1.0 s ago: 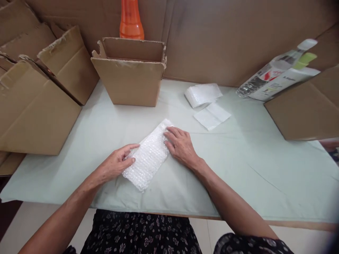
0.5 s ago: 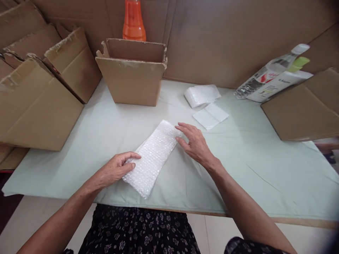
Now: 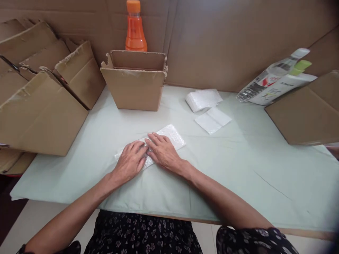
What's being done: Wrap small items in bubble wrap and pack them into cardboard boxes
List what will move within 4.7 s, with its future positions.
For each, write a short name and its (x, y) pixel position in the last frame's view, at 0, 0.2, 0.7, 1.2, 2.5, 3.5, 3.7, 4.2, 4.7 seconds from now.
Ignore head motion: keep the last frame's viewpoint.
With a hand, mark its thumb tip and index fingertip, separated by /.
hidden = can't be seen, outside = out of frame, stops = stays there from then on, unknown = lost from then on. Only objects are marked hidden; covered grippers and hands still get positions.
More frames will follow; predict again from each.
bubble wrap sheet: (151, 147) (154, 149) (152, 151) (154, 151) (153, 137) (136, 148) (136, 146) (140, 151) (136, 158)
left hand: (142, 157)/(148, 149) (139, 158)/(147, 150) (138, 162)/(148, 156) (128, 151)/(132, 150) (143, 144)/(149, 135) (130, 158)/(130, 150) (128, 158)/(122, 143) (128, 158)/(129, 148) (131, 160)/(123, 146)
right hand: (152, 151)/(147, 141) (173, 150)/(170, 140) (164, 147)/(158, 141) (178, 136)/(172, 138) (178, 145)/(171, 144) (149, 171)/(142, 165) (144, 164)/(137, 159) (145, 166)/(141, 157) (143, 163)/(140, 154)

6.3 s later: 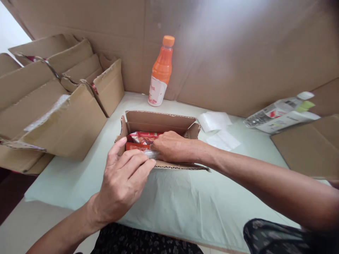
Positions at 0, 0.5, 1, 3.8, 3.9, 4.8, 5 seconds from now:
bubble wrap sheet: (152, 153) (159, 153) (159, 153) hidden hidden hidden hidden
cardboard box with red snack packets: (159, 141) (155, 142) (185, 143) (124, 91) stops
cardboard box with white product carton: (310, 148) (310, 148) (310, 148) (212, 180) (192, 155) (167, 130) (169, 131)
bubble wrap sheet: (213, 121) (213, 121) (213, 121) (213, 121) (213, 121) (213, 121) (232, 131)
left hand: (143, 166)/(155, 164) (128, 161)/(120, 147) (158, 173)/(148, 150) (169, 180)/(165, 174) (165, 167)/(158, 162) (154, 150)/(147, 146) (151, 149)/(145, 140)
right hand: (159, 152)/(159, 157) (185, 164)/(185, 152) (198, 158)/(197, 153) unknown

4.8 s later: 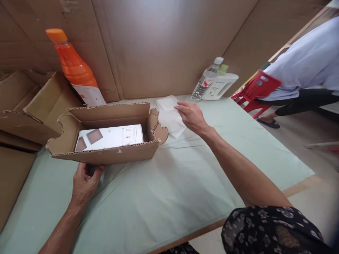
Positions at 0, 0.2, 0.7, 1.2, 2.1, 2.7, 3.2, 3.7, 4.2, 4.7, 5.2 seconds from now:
cardboard box with white product carton: (110, 138) (112, 137) (107, 148) (107, 148) (107, 148) (107, 133) (117, 119) (117, 106) stops
bubble wrap sheet: (167, 104) (179, 113) (152, 200) (143, 205) (143, 217) (124, 208) (115, 213) (115, 213) (122, 205) (98, 227) (131, 178)
thin clear bubble wrap sheet: hidden hidden (174, 146) (175, 129) (150, 180) (150, 180) (150, 180) (150, 180) (128, 170) (113, 193) (129, 173)
left hand: (104, 165)/(96, 163) (97, 166)/(88, 159) (157, 194)/(153, 168) (129, 217)/(135, 205) (138, 208)/(140, 188) (115, 199)/(114, 183) (101, 143)/(99, 134) (102, 151)/(100, 141) (108, 191)/(105, 197) (107, 204)/(114, 190) (122, 193)/(126, 180)
right hand: (179, 107)/(173, 105) (200, 101)/(192, 98) (176, 195)/(182, 208) (168, 144)/(167, 144) (160, 231)/(156, 222) (140, 139)/(144, 135) (145, 133)/(149, 132) (155, 139)/(153, 135) (136, 151)/(133, 140) (128, 179)/(125, 179) (140, 147)/(140, 143)

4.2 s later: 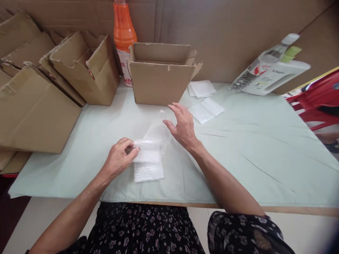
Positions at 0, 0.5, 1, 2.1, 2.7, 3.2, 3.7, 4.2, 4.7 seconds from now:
bubble wrap sheet: (148, 160) (133, 164) (155, 146) (158, 139) (156, 134) (158, 131) (156, 142) (156, 141) (157, 147)
thin clear bubble wrap sheet: (160, 133) (154, 140) (157, 140) (157, 138) (156, 133) (158, 130) (156, 140) (156, 141) (158, 147)
left hand: (138, 147)/(133, 152) (140, 152)/(145, 146) (147, 153)/(149, 147) (142, 156)/(154, 154) (138, 161)/(152, 151) (147, 139)/(149, 134) (145, 149)/(150, 141) (141, 149)/(139, 139) (154, 147)/(151, 137)
right hand: (166, 123)/(165, 113) (159, 140)/(156, 140) (166, 124)/(166, 121) (171, 157)/(163, 151) (165, 154)/(161, 153) (167, 152)/(162, 143) (165, 149)/(160, 144) (164, 149)/(160, 145) (164, 153)/(159, 143)

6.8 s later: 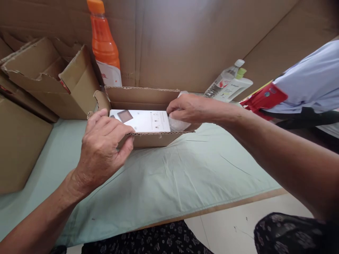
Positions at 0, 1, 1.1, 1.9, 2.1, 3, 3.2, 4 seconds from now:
cardboard box with white product carton: (144, 119) (144, 118) (145, 119) (183, 136) (166, 140) (16, 159) (8, 144) (8, 144)
bubble wrap sheet: (179, 123) (72, 107) (49, 103) stops
thin clear bubble wrap sheet: (179, 123) (72, 107) (49, 103) stops
left hand: (130, 136)/(136, 137) (131, 134)/(137, 132) (128, 140)/(137, 124) (146, 153)/(144, 141) (130, 153)/(123, 141) (79, 215)/(47, 206) (74, 206)/(43, 196) (86, 192)/(60, 181)

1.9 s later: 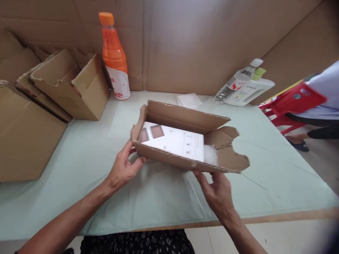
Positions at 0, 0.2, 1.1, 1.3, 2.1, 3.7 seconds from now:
cardboard box with white product carton: (183, 141) (166, 144) (36, 153) (32, 140) stops
left hand: (147, 155)/(145, 144) (131, 155)/(126, 143) (82, 207)/(57, 195) (79, 199)/(55, 186) (90, 188)/(70, 175) outside
right hand: (198, 169)/(201, 167) (184, 177)/(188, 161) (94, 141)/(93, 124) (92, 154)/(89, 139) (102, 173)/(96, 164) (105, 163)/(100, 161)

